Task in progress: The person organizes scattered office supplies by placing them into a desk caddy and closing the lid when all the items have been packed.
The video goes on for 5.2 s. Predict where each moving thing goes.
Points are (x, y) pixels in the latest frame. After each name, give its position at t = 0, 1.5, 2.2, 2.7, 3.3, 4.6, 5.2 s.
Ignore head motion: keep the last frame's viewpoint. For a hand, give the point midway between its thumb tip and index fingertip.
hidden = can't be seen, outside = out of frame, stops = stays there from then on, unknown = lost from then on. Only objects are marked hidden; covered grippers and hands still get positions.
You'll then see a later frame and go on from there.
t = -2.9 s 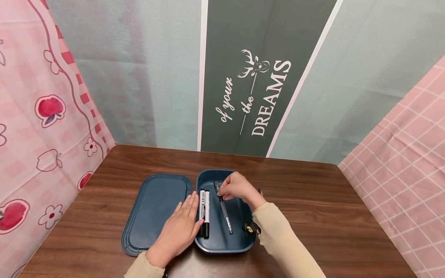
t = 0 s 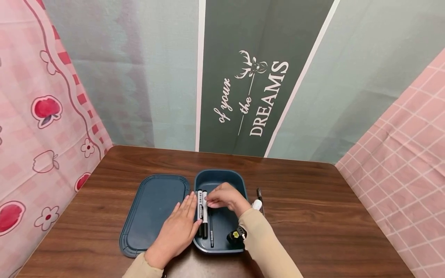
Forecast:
right hand: (208, 202) (249, 177) (266, 189) (271, 198) stops

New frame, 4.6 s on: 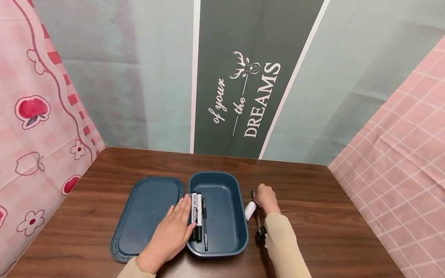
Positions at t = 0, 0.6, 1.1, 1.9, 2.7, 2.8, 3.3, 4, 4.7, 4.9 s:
clear gel pen with black cap: (257, 212) (257, 211) (258, 211) (259, 210) (264, 204) (264, 205) (271, 201) (269, 194) (258, 188) (252, 188)
right hand: (263, 201) (264, 201) (262, 203) (262, 200) (271, 197) (272, 197) (275, 193) (273, 186) (261, 178) (256, 177)

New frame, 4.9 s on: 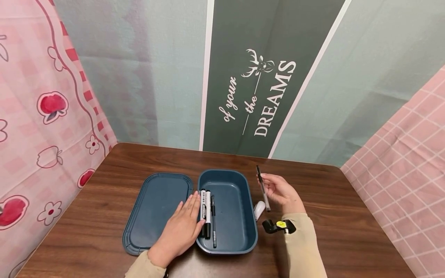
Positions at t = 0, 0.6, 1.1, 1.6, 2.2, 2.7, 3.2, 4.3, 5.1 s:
clear gel pen with black cap: (263, 188) (239, 195) (230, 203) (224, 217) (221, 221) stops
right hand: (266, 177) (243, 182) (231, 191) (227, 205) (224, 207) (222, 207) (222, 203) (250, 181) (269, 198)

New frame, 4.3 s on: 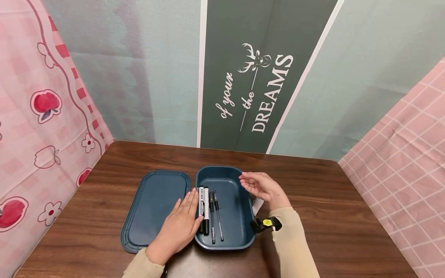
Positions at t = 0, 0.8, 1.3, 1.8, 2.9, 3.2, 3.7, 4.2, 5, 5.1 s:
small white stapler: (257, 205) (257, 205) (256, 207) (259, 208) (264, 206) (264, 206) (268, 192) (248, 178) (224, 181) (223, 181)
right hand: (247, 177) (267, 194) (264, 204) (267, 204) (273, 204) (272, 203) (277, 190) (256, 174) (226, 177) (225, 178)

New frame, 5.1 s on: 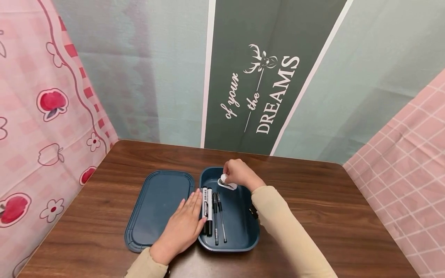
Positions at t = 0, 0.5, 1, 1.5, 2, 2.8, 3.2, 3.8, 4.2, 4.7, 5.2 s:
dark blue plastic lid: (160, 211) (160, 211) (160, 211) (160, 211) (160, 211) (153, 214) (148, 214) (148, 215) (142, 215) (153, 197) (205, 193)
left hand: (207, 208) (207, 208) (207, 208) (195, 203) (137, 223) (131, 239) (122, 237) (124, 237) (115, 237) (123, 226) (180, 230)
right hand: (229, 179) (226, 183) (226, 184) (223, 176) (169, 259) (176, 249) (175, 243) (175, 244) (170, 241) (188, 225) (239, 217)

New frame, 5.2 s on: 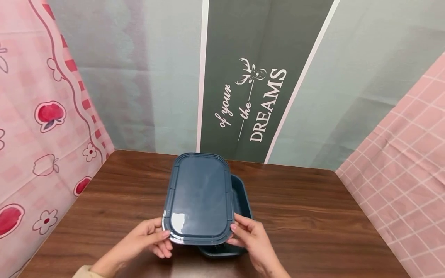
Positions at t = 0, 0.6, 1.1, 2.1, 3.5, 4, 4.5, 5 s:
dark blue plastic lid: (200, 198) (228, 193) (238, 193) (240, 194) (244, 202) (245, 202) (242, 199) (246, 197)
left hand: (174, 236) (202, 225) (216, 228) (223, 236) (258, 168) (257, 168) (252, 171) (258, 171)
right hand: (232, 222) (263, 213) (274, 208) (270, 206) (276, 203) (262, 215) (256, 220) (257, 224)

